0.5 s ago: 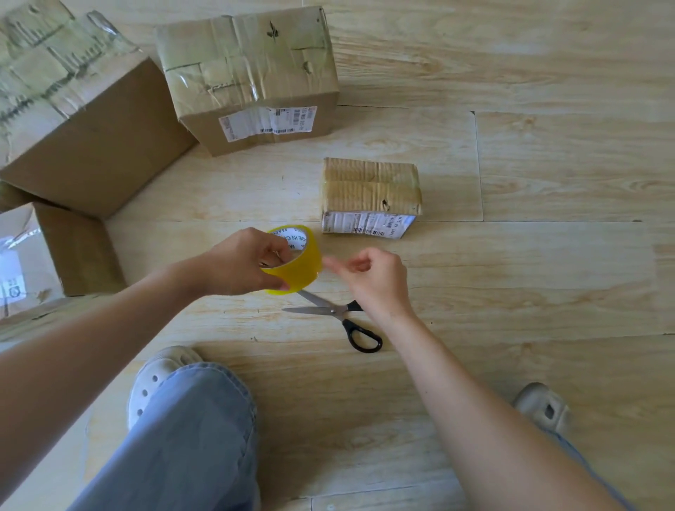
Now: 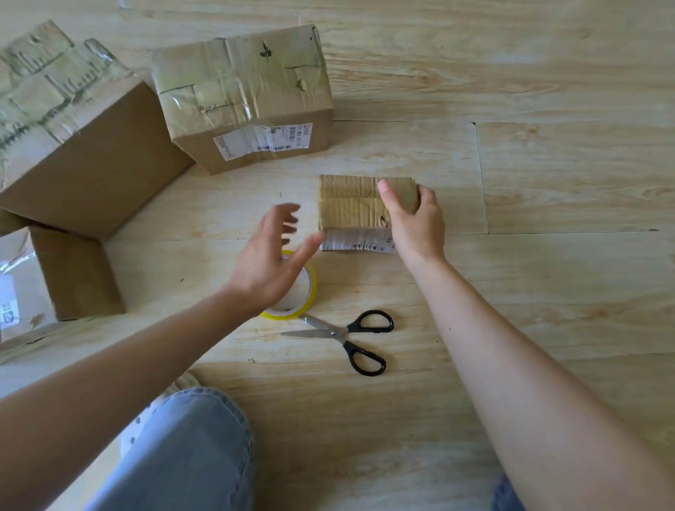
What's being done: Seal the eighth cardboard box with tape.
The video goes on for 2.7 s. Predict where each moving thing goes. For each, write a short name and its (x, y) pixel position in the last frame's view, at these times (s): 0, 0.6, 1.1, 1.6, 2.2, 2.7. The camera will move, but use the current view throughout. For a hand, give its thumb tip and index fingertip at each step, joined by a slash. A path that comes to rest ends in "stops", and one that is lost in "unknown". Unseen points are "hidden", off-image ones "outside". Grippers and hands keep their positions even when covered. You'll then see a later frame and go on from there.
small cardboard box with white label: (367, 212) (358, 204) (249, 191) (181, 215) (180, 199) (180, 199)
left hand: (324, 233)/(302, 207) (311, 174)/(306, 179) (184, 170)/(221, 184) (146, 224)/(136, 206) (122, 180)/(112, 134) outside
right hand: (381, 179)/(398, 188) (388, 164)/(387, 188) (268, 175)/(271, 183) (220, 211)/(231, 200) (238, 157)/(242, 152) outside/(242, 21)

